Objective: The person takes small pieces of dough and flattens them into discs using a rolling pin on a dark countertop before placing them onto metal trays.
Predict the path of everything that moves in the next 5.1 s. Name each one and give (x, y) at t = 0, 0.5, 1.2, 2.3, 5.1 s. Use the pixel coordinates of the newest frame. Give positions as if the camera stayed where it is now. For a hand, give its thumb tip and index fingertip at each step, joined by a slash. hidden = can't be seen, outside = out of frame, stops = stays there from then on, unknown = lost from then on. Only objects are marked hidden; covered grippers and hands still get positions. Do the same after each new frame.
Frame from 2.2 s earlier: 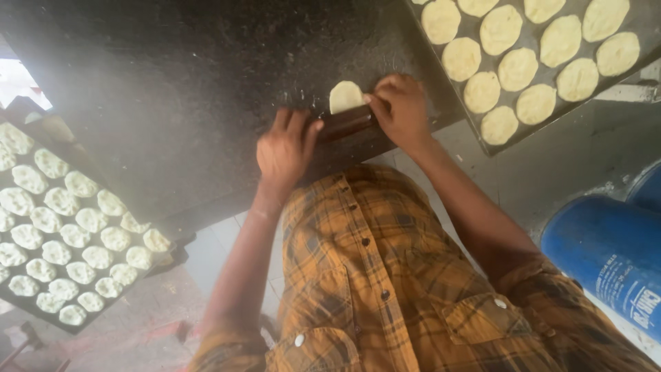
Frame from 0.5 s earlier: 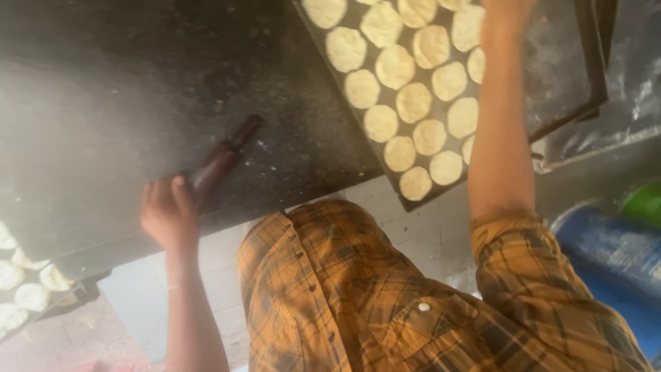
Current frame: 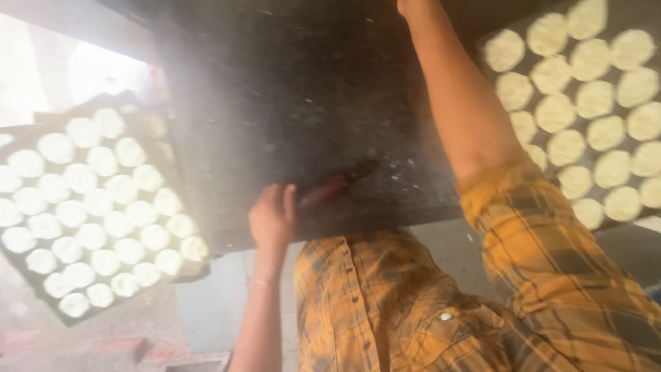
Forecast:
dark wooden rolling pin: (323, 192) (319, 190) (284, 191) (378, 172) (346, 193)
pale dough piece: hidden (367, 35) (395, 182) (391, 171) hidden
left hand: (290, 187)/(285, 191) (287, 184)/(283, 190) (255, 188)/(250, 191) (358, 149)/(347, 153) (314, 189)/(307, 198)

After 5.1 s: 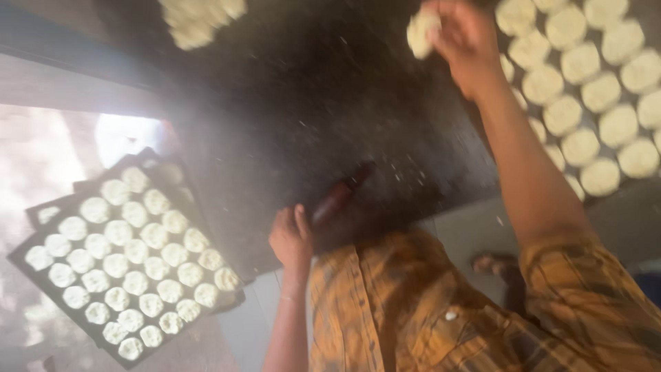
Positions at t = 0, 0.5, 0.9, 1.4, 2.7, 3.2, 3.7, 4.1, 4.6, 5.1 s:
dark wooden rolling pin: (333, 203) (301, 205) (281, 202) (315, 196) (356, 211) (331, 213) (320, 211) (322, 207) (311, 201) (317, 203)
pale dough piece: (421, 33) (398, 173) (375, 170) (386, 174) (399, 174) (657, 126) hidden hidden hidden hidden
left hand: (299, 205)/(296, 214) (271, 214)/(273, 219) (266, 219)/(266, 222) (289, 206)/(287, 213) (330, 211)/(323, 210) (306, 222)/(303, 226) (302, 221)/(300, 230) (297, 215)/(297, 215) (279, 205)/(280, 213) (286, 202)/(287, 210)
right hand: (433, 23)/outside (394, 176)/(391, 171) (385, 171)/(372, 163) (380, 218)/(377, 176) (398, 170)/(402, 160) (648, 129)/(658, 126) outside outside unknown

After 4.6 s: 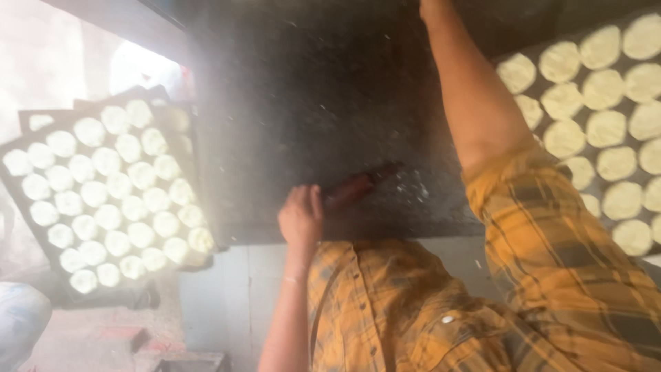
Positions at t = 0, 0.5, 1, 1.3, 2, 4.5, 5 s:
dark wooden rolling pin: (348, 192) (354, 196) (347, 192) (339, 195) (389, 188) (370, 211) (349, 196)
left hand: (314, 186)/(312, 195) (323, 185)/(319, 195) (318, 184)/(312, 192) (312, 191)/(309, 196) (360, 178)/(355, 180) (349, 194)/(339, 196) (315, 188)/(310, 192)

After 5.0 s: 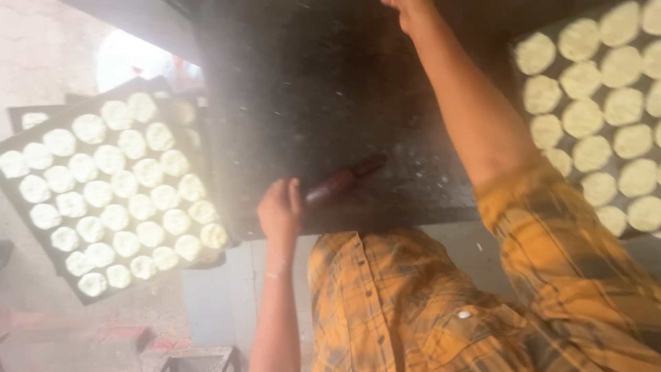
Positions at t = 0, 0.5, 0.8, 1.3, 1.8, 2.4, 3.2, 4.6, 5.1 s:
dark wooden rolling pin: (332, 187) (318, 184) (299, 174) (295, 183) (310, 177) (344, 165) (341, 196) (321, 179) (302, 178)
pale dough piece: hidden (372, 27) (378, 163) (365, 171) (367, 167) (356, 180) (379, 156) hidden hidden
left hand: (294, 180)/(290, 184) (279, 177)/(277, 186) (259, 175)/(259, 187) (273, 188)/(268, 193) (277, 174)/(271, 189) (321, 141)/(310, 152) (317, 187)/(307, 184) (292, 174)/(287, 183) (270, 176)/(267, 184)

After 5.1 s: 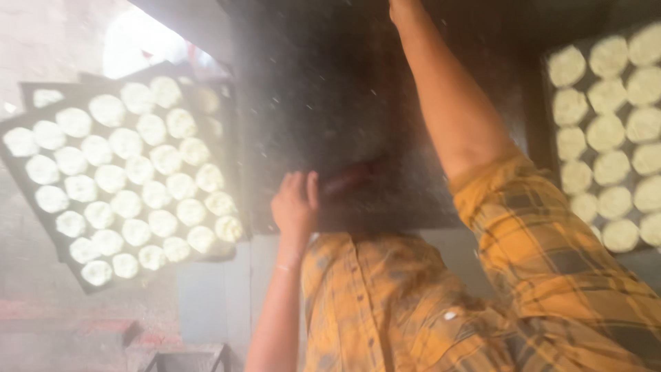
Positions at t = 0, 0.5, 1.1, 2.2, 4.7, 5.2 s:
dark wooden rolling pin: (344, 180) (343, 183) (319, 175) (359, 179) (322, 175) (306, 170)
pale dough piece: hidden (426, 42) hidden (399, 176) hidden hidden
left hand: (312, 175)/(306, 183) (309, 175)/(303, 182) (290, 170)/(286, 180) (331, 165)/(323, 170) (300, 176)/(294, 180) (284, 173)/(271, 172)

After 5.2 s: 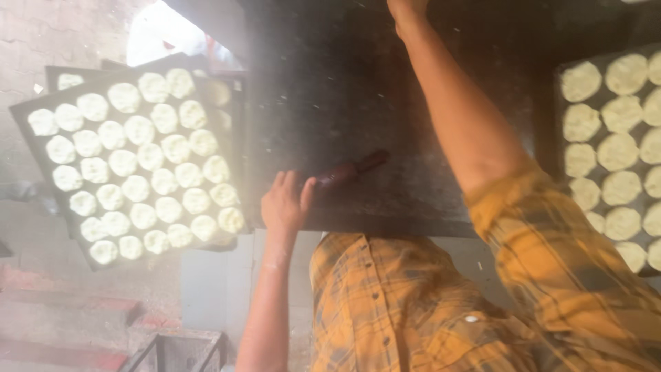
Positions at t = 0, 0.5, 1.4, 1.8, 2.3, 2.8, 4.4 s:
dark wooden rolling pin: (335, 177) (339, 179) (324, 170) (349, 172) (403, 168) (408, 207) (373, 198)
left hand: (313, 178)/(298, 176) (314, 175)/(299, 180) (302, 173)/(294, 175) (324, 172)/(314, 177) (396, 140)/(377, 146) (396, 204)/(385, 186) (356, 188)/(341, 188)

